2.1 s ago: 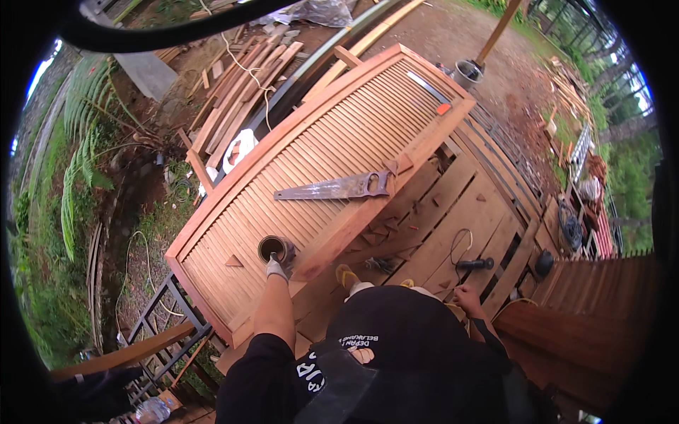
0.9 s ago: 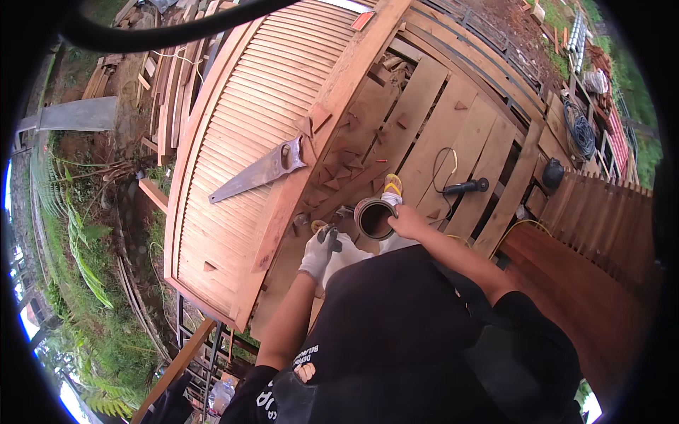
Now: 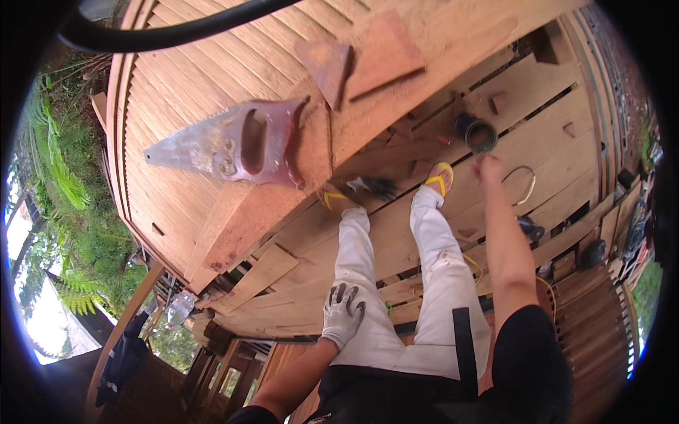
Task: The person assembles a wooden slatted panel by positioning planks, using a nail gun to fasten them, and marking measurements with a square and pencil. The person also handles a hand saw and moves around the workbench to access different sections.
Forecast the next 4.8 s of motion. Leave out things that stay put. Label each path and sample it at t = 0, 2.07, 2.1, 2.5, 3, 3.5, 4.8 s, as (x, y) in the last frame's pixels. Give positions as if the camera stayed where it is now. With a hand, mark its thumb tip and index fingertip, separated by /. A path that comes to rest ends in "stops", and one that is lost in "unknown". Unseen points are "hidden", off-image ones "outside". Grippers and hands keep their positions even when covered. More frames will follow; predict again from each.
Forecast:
hand saw: (228, 146) (319, 172) (390, 193) (444, 208) (413, 119) hidden hidden
short mitred wooden plank: (260, 210) (260, 210) (260, 210) (290, 190) (294, 182) (294, 182) (257, 253)
left hand: (363, 306)/(355, 289) (264, 250)/(237, 223) (264, 248)/(237, 219) (282, 147)/(255, 102) (311, 92)/(287, 46) (319, 97)/(298, 51) (325, 209)/(268, 168)
right hand: (480, 153)/(479, 154) (391, 297)/(408, 278) (415, 305)/(431, 287) (419, 271)/(432, 265) (390, 166)/(397, 149) unknown

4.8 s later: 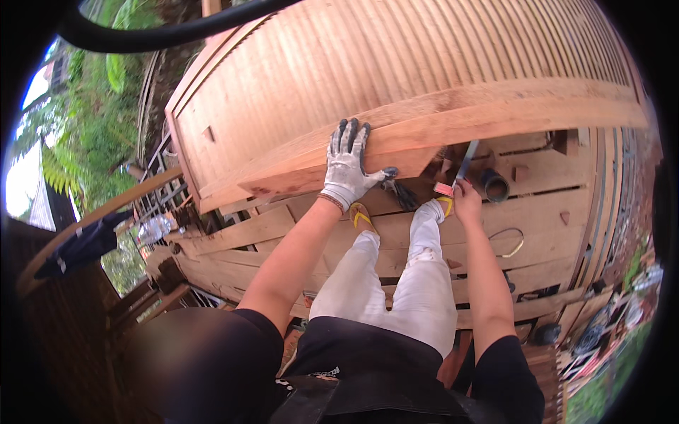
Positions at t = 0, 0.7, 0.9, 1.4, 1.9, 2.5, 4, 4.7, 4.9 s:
try square with orange handle: (460, 173) (431, 133) stops
wooden slatted panel: (371, 69) (371, 69) (371, 69) (371, 69) (356, 69) (397, 73) (331, 14) (321, 11) (331, 7)
left hand: (391, 171)/(370, 125) (320, 153)/(309, 121) (227, 122)/(212, 115) (241, 202)/(241, 191) (289, 190)/(306, 190) (276, 194)/(286, 191) (98, 172)/(87, 165) (85, 126)/(77, 127) (76, 104)/(71, 99)
right hand: (455, 186)/(458, 180) (396, 223)/(401, 217) (423, 283)/(425, 281) (386, 241)/(393, 238) (440, 144)/(438, 142) (423, 162)/(428, 159) unknown

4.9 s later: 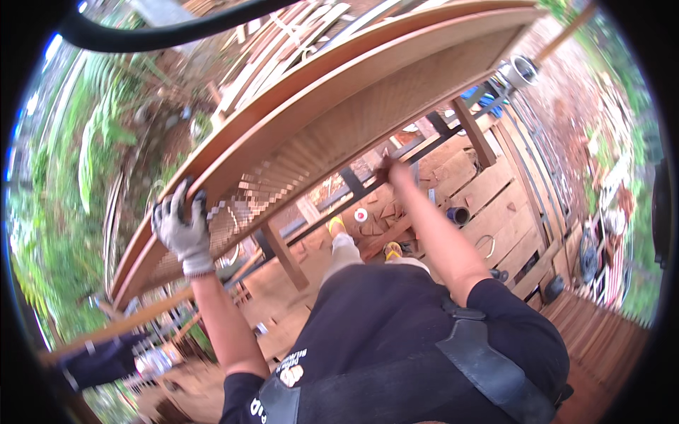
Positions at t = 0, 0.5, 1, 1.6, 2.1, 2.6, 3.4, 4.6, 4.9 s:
wooden slatted panel: (313, 132) (317, 113) (318, 98) (332, 123) (342, 138) (345, 143) (358, 150) (327, 194) (327, 194)
left hand: (199, 194)/(186, 186) (209, 123)/(189, 112) (198, 84)/(185, 81) (217, 109)/(209, 112) (263, 115)/(254, 114) (270, 119)/(261, 121) (287, 141)/(275, 130) (374, 283)/(367, 270) (372, 357)/(370, 359)
right hand: (373, 162)/(375, 163) (348, 177)/(353, 188) (331, 171)/(333, 175) (346, 202)/(350, 206) (360, 222)/(363, 224) (358, 222)/(365, 223) (358, 220)/(367, 225) (429, 295)/(430, 299) (422, 311)/(429, 310)

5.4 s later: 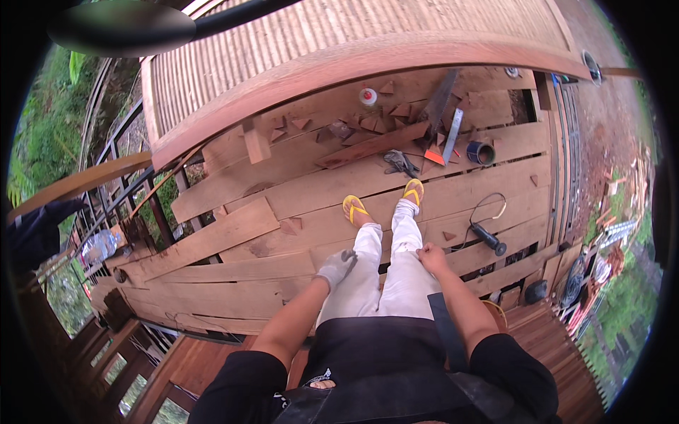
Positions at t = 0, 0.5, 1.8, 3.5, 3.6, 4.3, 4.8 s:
try square with orange handle: (449, 139) (449, 139) (448, 159) (341, 234) (344, 233) (370, 239) (349, 267)
dark pencil: hidden hidden hidden hidden hidden (501, 178) (586, 326)
left hand: (355, 257)/(351, 253) (387, 50)/(378, 31) (409, 53)/(400, 28) (344, 263)/(331, 252) (343, 264)/(332, 251) (366, 252)/(349, 247) (352, 257)/(348, 271)
right hand: (418, 250)/(422, 257) (426, 248)/(429, 251) (436, 192)/(436, 195) (377, 271)/(385, 262) (381, 266)/(387, 259) (495, 181)/(492, 179) unknown

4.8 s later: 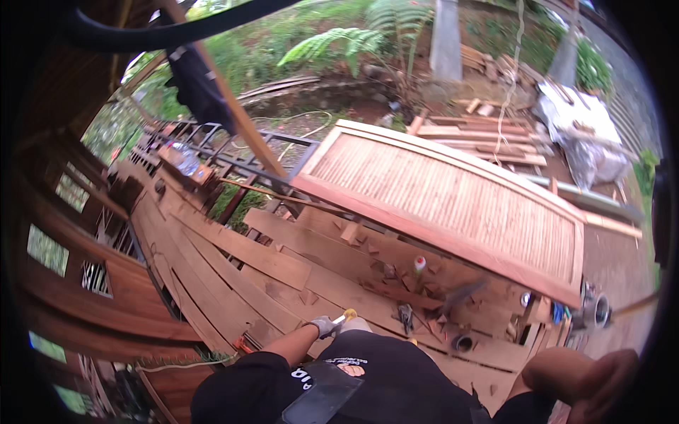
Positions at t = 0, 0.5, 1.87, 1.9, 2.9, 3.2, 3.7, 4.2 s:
try square with orange handle: (339, 319) (309, 324) (445, 318) (452, 323) (579, 299) (577, 301) (569, 291) (573, 294)
dark pencil: (466, 332) outside hidden hidden hidden hidden hidden (572, 309)
left hand: (342, 321)/(329, 330) (316, 325)/(311, 334) (444, 322)/(438, 303) (451, 326)/(448, 306) (566, 320)/(575, 301) (565, 324)/(573, 306) (560, 313)/(569, 299) (565, 310)/(575, 294)

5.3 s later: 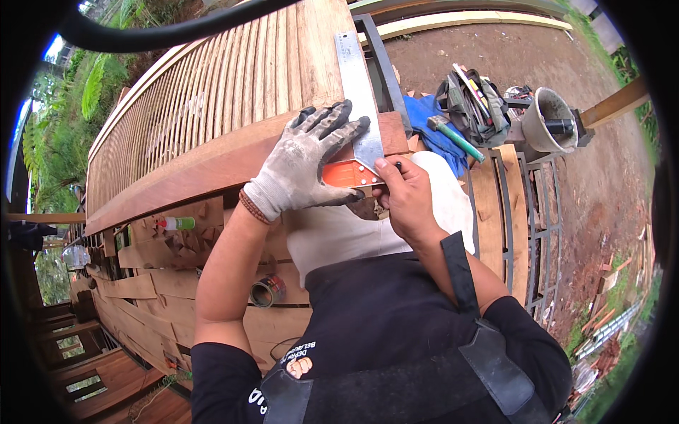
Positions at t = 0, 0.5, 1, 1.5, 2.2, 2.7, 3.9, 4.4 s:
dark pencil: (398, 165) (399, 167) (398, 168) (398, 169) (436, 150) (407, 121) (402, 122) (425, 150)
right hand: (380, 161)/(370, 170) (381, 161)/(373, 173) (380, 162)/(373, 175) (378, 161)/(370, 174) (451, 126)/(433, 122) (409, 120)/(403, 116) (397, 124)/(398, 119) (413, 152)/(416, 148)

